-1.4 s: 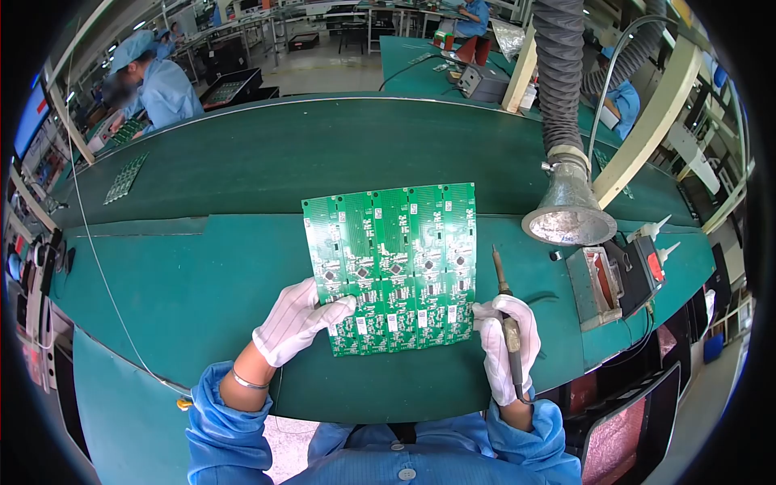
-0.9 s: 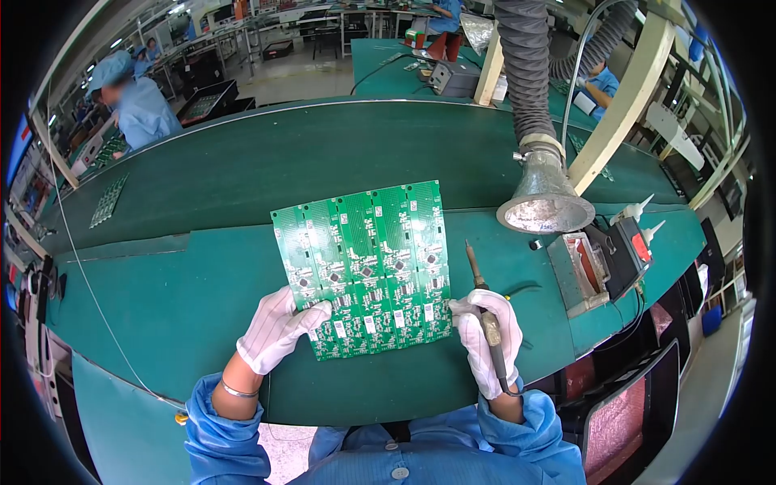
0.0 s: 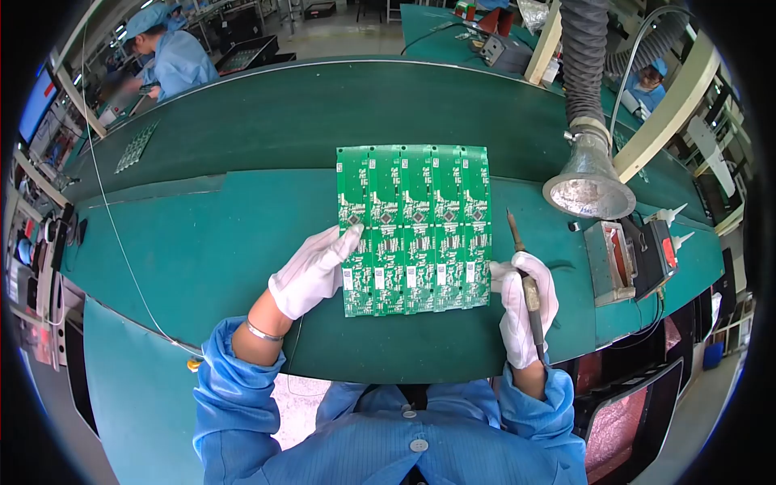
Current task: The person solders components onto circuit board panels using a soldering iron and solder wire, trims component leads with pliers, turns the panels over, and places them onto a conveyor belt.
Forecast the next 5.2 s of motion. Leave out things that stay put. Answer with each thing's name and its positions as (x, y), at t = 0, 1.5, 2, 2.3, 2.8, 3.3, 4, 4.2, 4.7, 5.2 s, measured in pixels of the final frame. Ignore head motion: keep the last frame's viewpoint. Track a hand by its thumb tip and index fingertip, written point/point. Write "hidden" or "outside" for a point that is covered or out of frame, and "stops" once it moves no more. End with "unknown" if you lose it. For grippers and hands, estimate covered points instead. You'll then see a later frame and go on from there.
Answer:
green circuit board panel: (415, 230) (414, 233) (419, 233) (421, 234) (435, 297) (429, 292) (427, 297) (429, 298) (437, 221) (439, 221)
soldering iron: (529, 287) (527, 286) (532, 285) (531, 285) (527, 279) (524, 277) (522, 276) (523, 277) (541, 282) (545, 284)
left hand: (348, 257)/(375, 231) (340, 256)/(370, 226) (349, 263)/(369, 229) (350, 266)/(374, 232) (375, 272)/(387, 231) (372, 263)/(376, 210) (365, 268)/(380, 228) (369, 264)/(387, 226) (385, 269)/(368, 247) (390, 266)/(376, 248)
right hand: (507, 279)/(517, 260) (505, 281)/(513, 262) (513, 279)/(519, 258) (506, 282)/(518, 258) (525, 266)/(519, 254) (533, 261)/(520, 248) (510, 271)/(515, 251) (508, 271)/(515, 250) (522, 275)/(530, 254) (519, 279)/(538, 259)

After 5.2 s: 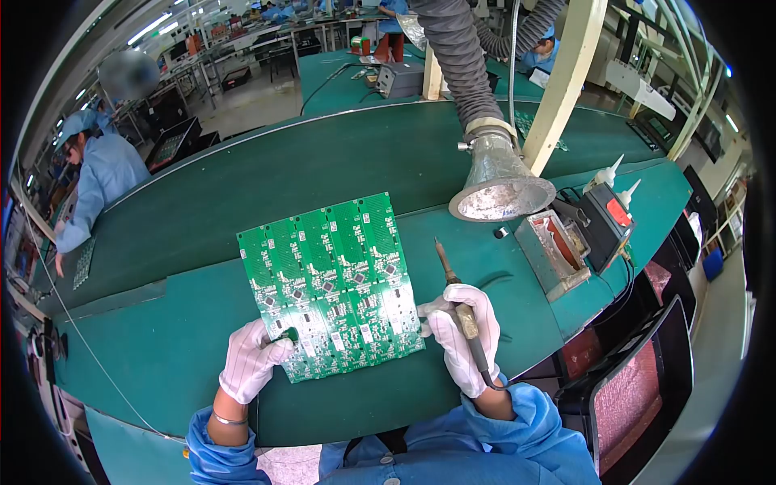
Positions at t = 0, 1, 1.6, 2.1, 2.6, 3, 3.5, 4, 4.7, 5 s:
green circuit board panel: (331, 289) (335, 297) (332, 298) (331, 296) (334, 299) (334, 299) (330, 304) (306, 286) (222, 201) (229, 205)
soldering iron: (463, 314) (463, 315) (462, 318) (460, 318) (456, 315) (453, 315) (445, 320) (435, 325) (440, 327) (433, 332)
left hand: (295, 343)/(291, 325) (270, 335)/(278, 343) (269, 331)/(282, 338) (266, 326)/(279, 335) (267, 319)/(284, 319) (265, 321)/(283, 323) (281, 339)/(288, 320) (257, 335)/(250, 295) (194, 227)/(182, 211) (189, 233)/(193, 224)
right hand: (432, 318)/(449, 292) (435, 317)/(447, 297) (432, 322)/(445, 298) (429, 321)/(442, 296) (429, 318)/(440, 293) (428, 317)/(438, 291) (424, 321)/(432, 292) (401, 334)/(412, 307) (407, 335)/(419, 306) (403, 335)/(413, 311)

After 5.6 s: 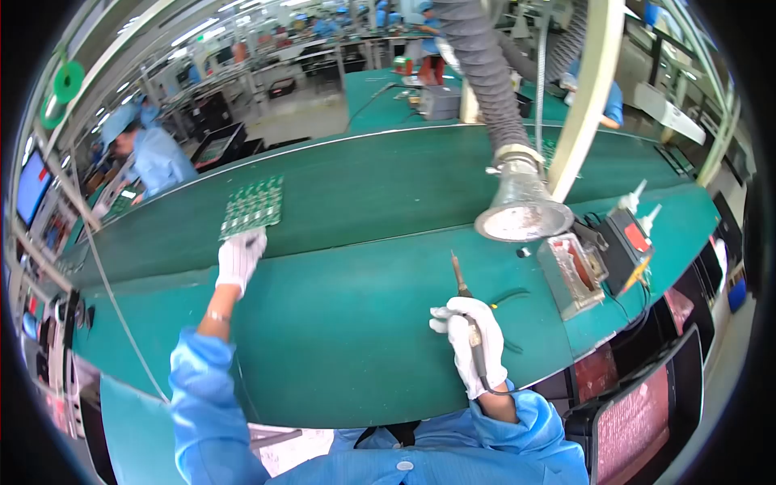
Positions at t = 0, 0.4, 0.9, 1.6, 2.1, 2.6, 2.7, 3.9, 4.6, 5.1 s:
green circuit board panel: (252, 207) (233, 214) stops
green circuit board panel: (549, 153) (549, 153) (549, 153) (549, 153) (549, 153) (548, 138) (561, 142) (354, 321) (388, 328) (389, 326)
soldering iron: (472, 323) (656, 188) hidden hidden hidden hidden hidden (501, 338) (504, 330) (472, 340)
green-handled cutting pliers: (501, 310) (501, 310) (501, 310) (501, 310) (501, 310) (501, 310) (501, 310) (501, 310) (481, 330) (453, 363)
left hand: (264, 240)/(262, 233) (317, 275)/(315, 261) (317, 275)/(315, 254) (314, 278)/(315, 254) (320, 274)/(318, 254) (319, 274)/(316, 255) (318, 274)/(315, 256) (322, 304)/(331, 300) (373, 328)/(361, 293) (358, 323)/(349, 298)
right hand: (452, 319)/(455, 304) (650, 158)/(639, 155) (568, 164)/(578, 166) (564, 168)/(571, 170) (563, 169)/(569, 171) (578, 151)/(580, 154) (599, 133)/(597, 134) (477, 350)/(487, 338) (480, 348)/(491, 330) (465, 381)/(463, 356)

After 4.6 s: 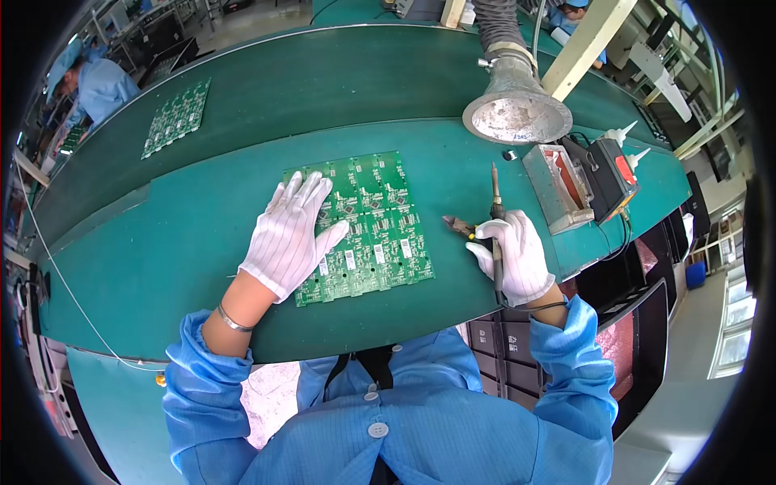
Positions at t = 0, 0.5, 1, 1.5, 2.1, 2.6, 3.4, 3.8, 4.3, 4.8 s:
soldering iron: (497, 233) (463, 241) (454, 247) (453, 249) (426, 254) (398, 256) (364, 263) (336, 264) (484, 211) (412, 209)
green-handled cutting pliers: (470, 232) (443, 270) (437, 273) (436, 274) (410, 278) (385, 284) (362, 289) (335, 292) (472, 218) hidden
thin solder wire: hidden hidden hidden hidden hidden hidden hidden hidden (247, 198) (286, 256)
left hand: (339, 225)/(324, 182) (320, 220)/(308, 189) (318, 221)/(309, 190) (318, 221)/(310, 189) (318, 221)/(310, 189) (314, 221)/(306, 185) (252, 183)/(239, 162) (238, 172)/(223, 155) (235, 205)/(241, 205) (271, 259)/(259, 255)
right hand: (468, 254)/(483, 231) (454, 293)/(454, 260) (455, 284)/(451, 260) (454, 283)/(453, 264) (428, 290)/(428, 269) (399, 296)/(397, 274) (371, 300)/(373, 283) (334, 301)/(357, 281) (446, 244)/(463, 209) (408, 233)/(412, 188)

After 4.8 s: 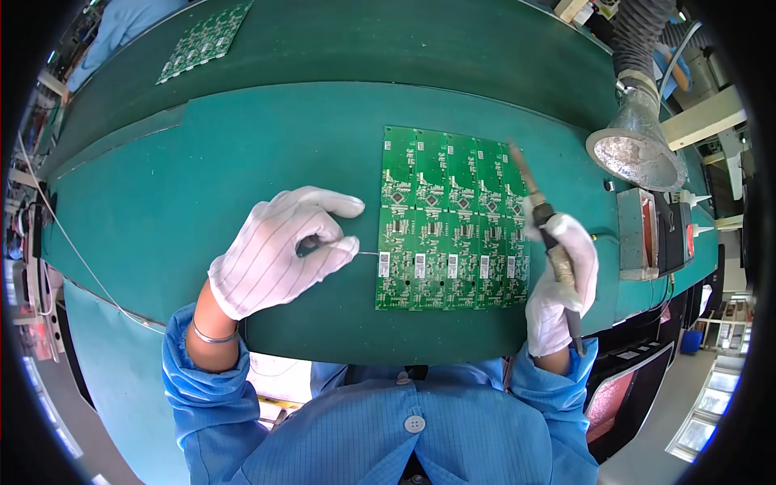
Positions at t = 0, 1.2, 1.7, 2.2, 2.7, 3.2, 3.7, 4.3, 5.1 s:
soldering iron: (554, 249) (575, 257) (583, 264) (593, 269) (580, 268) (585, 264) (596, 268) (599, 269) (602, 271)
thin solder wire: (367, 253) hidden hidden hidden hidden hidden (374, 128) stops
left hand: (343, 252)/(328, 246) (390, 157)/(362, 144) (405, 176)/(380, 152) (405, 181)/(376, 152) (411, 179)/(380, 161) (408, 181)/(382, 159) (405, 179)/(386, 152) (383, 168)/(383, 150) (373, 168)/(384, 146)
right hand: (543, 277)/(558, 220) (543, 250)/(560, 230) (558, 248)/(569, 234) (576, 248)/(578, 233) (559, 248)/(566, 237) (573, 248)/(569, 229) (590, 254)/(580, 235) (599, 258)/(586, 240) (598, 261)/(588, 242)

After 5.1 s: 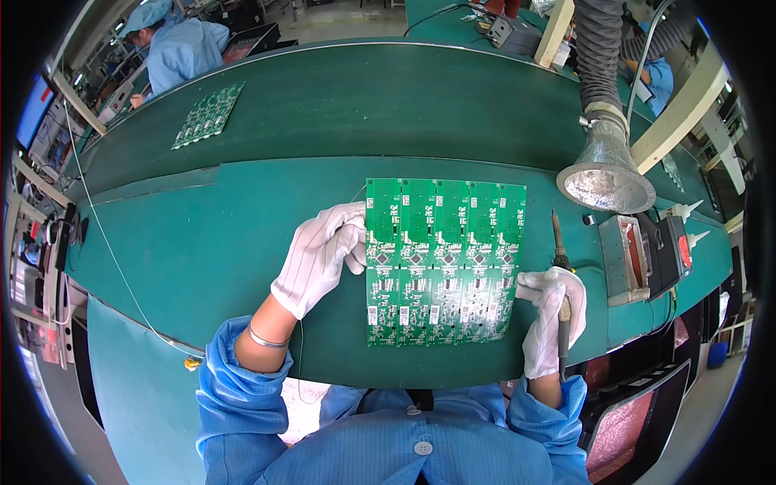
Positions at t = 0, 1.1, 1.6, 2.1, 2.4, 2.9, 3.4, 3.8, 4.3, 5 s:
green circuit board panel: (444, 263) (455, 290) (458, 290) (458, 287) (457, 287) (456, 295) (457, 284) (460, 285) (459, 290) (467, 289)
soldering iron: (564, 295) (565, 281) (562, 274) (561, 271) (560, 270) (575, 273) (570, 290) (578, 292) (572, 284) (565, 276)
thin solder wire: (359, 194) hidden hidden hidden hidden (365, 184) (351, 194) (348, 195) (385, 202) hidden
left hand: (357, 226)/(368, 210) (395, 268)/(377, 190) (395, 272)/(374, 191) (395, 267)/(369, 189) (395, 265)/(368, 190) (394, 275)/(361, 185) (383, 272)/(360, 197) (381, 270)/(363, 201) (397, 273)/(383, 206) (400, 276)/(424, 248)
right hand: (556, 286)/(550, 272) (555, 287)/(554, 275) (535, 286)/(548, 267) (533, 282)/(546, 261) (532, 283)/(545, 262) (575, 280)/(571, 269) (515, 306)/(557, 289) (530, 317)/(566, 292) (545, 327)/(565, 269) (542, 299)/(557, 257)

